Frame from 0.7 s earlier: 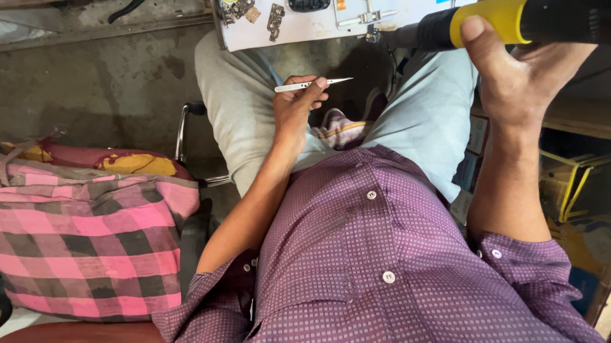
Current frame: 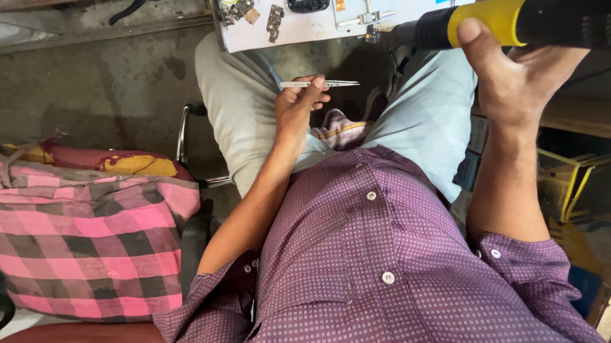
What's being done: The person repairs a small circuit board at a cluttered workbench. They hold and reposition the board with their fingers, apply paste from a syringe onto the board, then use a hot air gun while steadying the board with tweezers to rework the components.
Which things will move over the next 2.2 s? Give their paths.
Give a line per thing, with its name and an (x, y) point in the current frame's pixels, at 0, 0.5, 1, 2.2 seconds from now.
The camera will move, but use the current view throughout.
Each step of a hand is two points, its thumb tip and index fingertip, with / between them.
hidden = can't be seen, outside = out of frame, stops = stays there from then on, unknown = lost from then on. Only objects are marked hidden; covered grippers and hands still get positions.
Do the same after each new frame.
right hand: (475, 48)/(546, 4) (473, 47)/(547, 1) (474, 46)/outside (474, 35)/outside

